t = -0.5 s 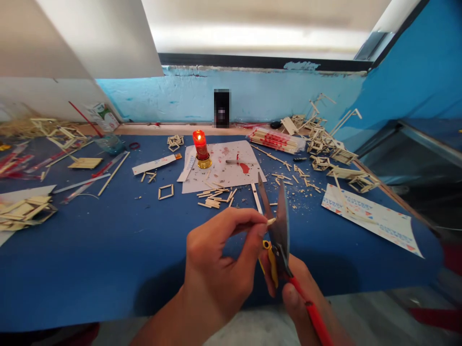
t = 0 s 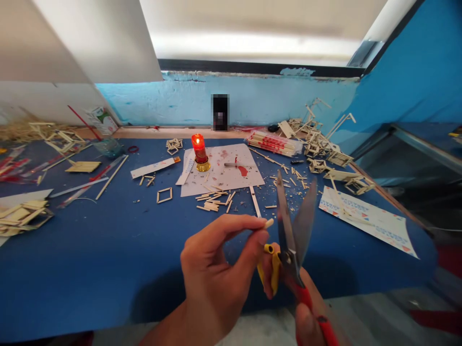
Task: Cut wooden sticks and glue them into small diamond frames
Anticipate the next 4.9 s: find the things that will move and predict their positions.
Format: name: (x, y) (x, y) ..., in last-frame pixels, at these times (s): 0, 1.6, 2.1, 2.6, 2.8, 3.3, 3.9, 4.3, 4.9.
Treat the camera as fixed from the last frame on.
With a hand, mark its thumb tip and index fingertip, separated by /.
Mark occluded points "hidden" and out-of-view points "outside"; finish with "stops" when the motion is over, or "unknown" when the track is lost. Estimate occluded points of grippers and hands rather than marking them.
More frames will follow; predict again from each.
red and yellow handled scissors: (290, 263) (271, 280) (286, 233) (292, 212) (294, 207) (280, 186) (270, 177) stops
short wooden stick: (269, 224) (269, 233) (266, 233) (264, 223) (249, 218) hidden hidden hidden (242, 100)
short wooden stick: (271, 207) (271, 207) (271, 207) (271, 207) (271, 207) (271, 207) (265, 203) (267, 180) (241, 68)
left hand: (262, 232)/(268, 230) (257, 246)/(271, 252) (252, 247)/(263, 249) (254, 238)/(263, 242) (247, 225)/(251, 214) (233, 187)/(231, 192) (236, 195)/(237, 200) (245, 157)/(247, 160) (245, 108)/(247, 93)
right hand: (285, 311)/(268, 259) (276, 325)/(245, 249) unknown

